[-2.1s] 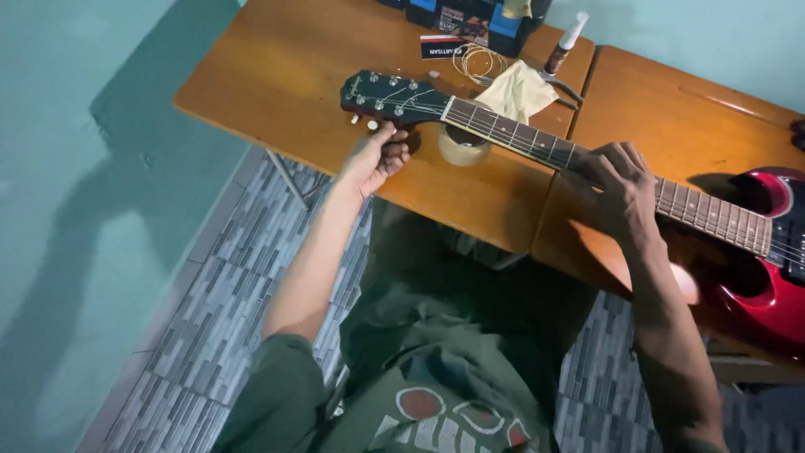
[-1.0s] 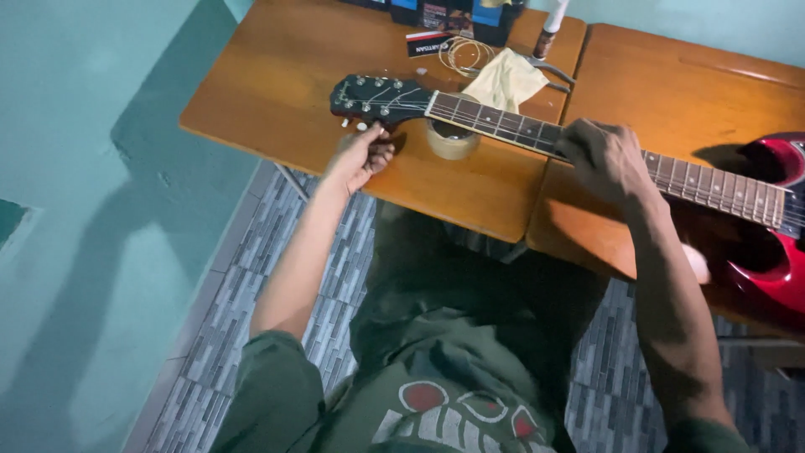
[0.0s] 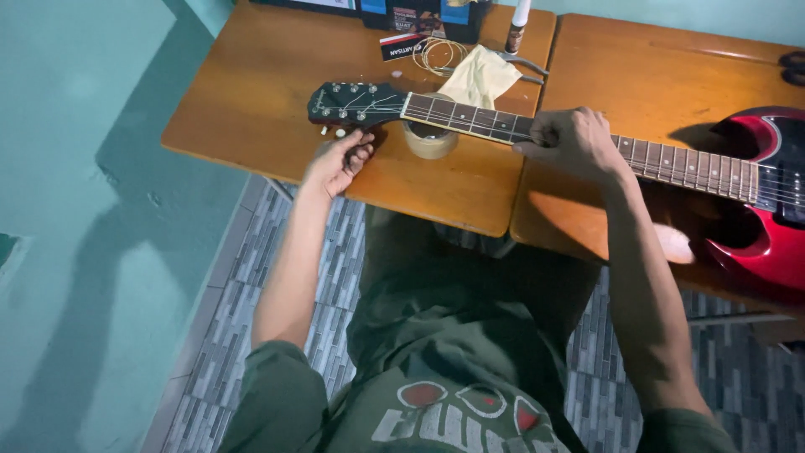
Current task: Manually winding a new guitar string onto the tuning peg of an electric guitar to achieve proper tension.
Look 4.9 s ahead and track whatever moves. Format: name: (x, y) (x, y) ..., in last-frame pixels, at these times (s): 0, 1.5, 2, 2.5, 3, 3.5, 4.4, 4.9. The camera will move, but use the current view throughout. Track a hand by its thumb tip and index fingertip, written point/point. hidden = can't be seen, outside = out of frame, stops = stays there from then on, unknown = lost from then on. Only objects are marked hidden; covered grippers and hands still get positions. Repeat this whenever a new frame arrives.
left hand: (361, 132)/(371, 137) (355, 130)/(371, 139) (351, 126)/(357, 146) (355, 146)/(356, 142) (360, 131)/(373, 137) (350, 122)/(365, 145) (367, 137)/(366, 155) (358, 131)/(371, 137)
right hand: (509, 145)/(522, 143) (544, 142)/(539, 134) (540, 147)/(536, 140) (537, 149)/(535, 142) (535, 150)/(537, 143) (535, 150)/(538, 144) (529, 152)/(536, 147) (528, 149)/(538, 144)

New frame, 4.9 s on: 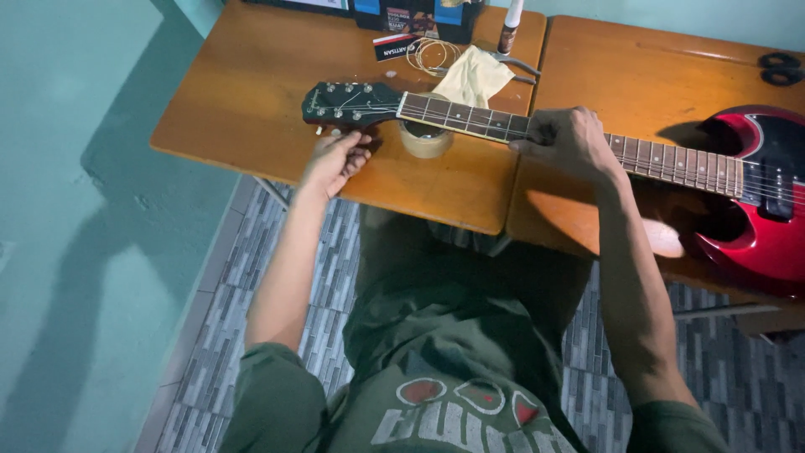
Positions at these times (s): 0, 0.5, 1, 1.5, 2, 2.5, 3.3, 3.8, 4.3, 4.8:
left hand: (356, 132)/(369, 138) (348, 127)/(365, 145) (365, 132)/(363, 155) (353, 147)/(348, 143) (361, 137)/(366, 144) (356, 132)/(366, 143) (364, 140)/(359, 155) (365, 138)/(364, 141) (363, 136)/(358, 146) (358, 128)/(366, 141)
right hand: (526, 148)/(536, 144) (523, 149)/(536, 145) (524, 149)/(539, 146) (521, 147)/(539, 144) (568, 133)/(566, 127) (530, 150)/(546, 143) (528, 154)/(549, 149) stops

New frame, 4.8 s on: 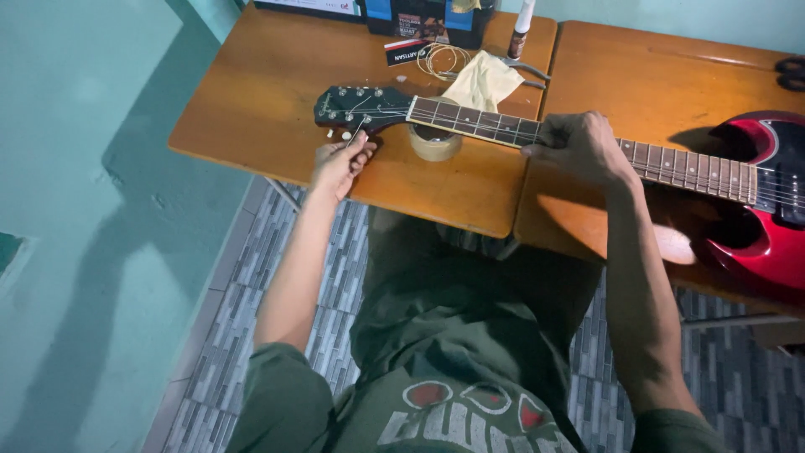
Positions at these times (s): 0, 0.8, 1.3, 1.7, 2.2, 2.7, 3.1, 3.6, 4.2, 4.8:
metal guitar string: (565, 152) (564, 152) (565, 152) (565, 152) (564, 151) (565, 152) (564, 162) (564, 165) stops
left hand: (365, 130)/(373, 143) (364, 137)/(368, 144) (374, 141)/(369, 141) (366, 134)/(361, 141) (357, 132)/(360, 145) (376, 149)/(376, 145) (359, 129)/(355, 126) (353, 129)/(354, 117) (364, 138)/(359, 119) (368, 143)/(361, 120)
right hand: (531, 156)/(553, 152) (532, 155)/(552, 150) (530, 156)/(550, 150) (533, 155)/(554, 150) (533, 155)/(553, 151) (531, 153)/(555, 150) (437, 153)/(452, 148) (379, 122)/(385, 120) (377, 119)/(378, 114) (375, 120)/(374, 116)

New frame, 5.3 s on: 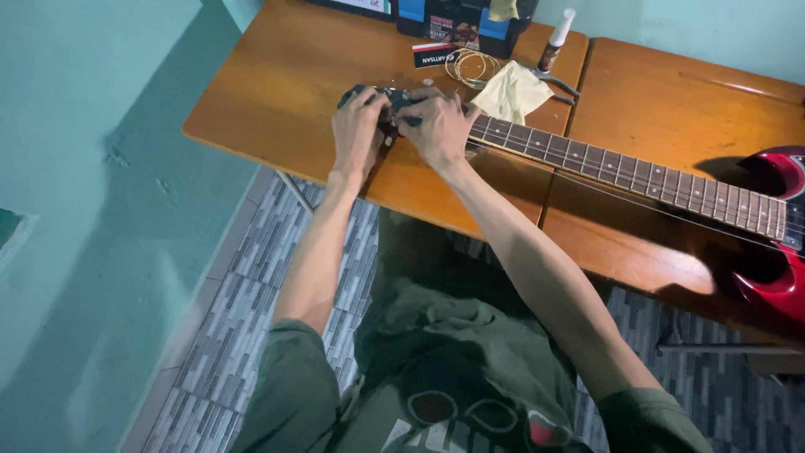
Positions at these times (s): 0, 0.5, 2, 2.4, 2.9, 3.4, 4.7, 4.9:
metal guitar string: (591, 187) (591, 214) hidden hidden hidden hidden hidden hidden
left hand: (380, 128)/(384, 113) (385, 124)/(381, 121) (376, 134)/(375, 141) (376, 136)/(374, 137) (373, 131)/(376, 138) (370, 130)/(368, 138) (372, 137)/(367, 136) (370, 147)/(373, 144)
right hand: (401, 123)/(400, 114) (416, 125)/(421, 119) (536, 148)/(536, 128) (544, 141)/(535, 128) (545, 143)/(534, 126) (525, 161)/(524, 127) stops

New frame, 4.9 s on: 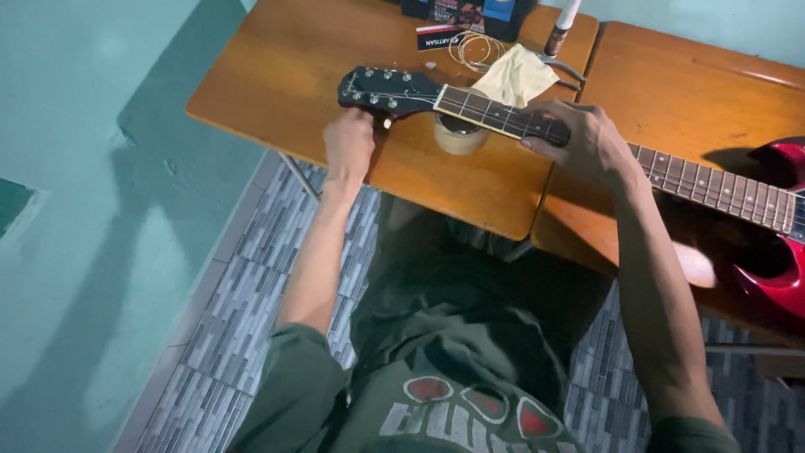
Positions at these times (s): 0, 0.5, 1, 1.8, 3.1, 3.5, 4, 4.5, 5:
left hand: (371, 131)/(373, 127) (374, 125)/(372, 124) (369, 120)/(369, 123) (378, 128)/(379, 133) (365, 132)/(371, 128) (371, 117)/(368, 122) (372, 117)/(371, 123) (366, 110)/(365, 123) (372, 128)/(372, 131)

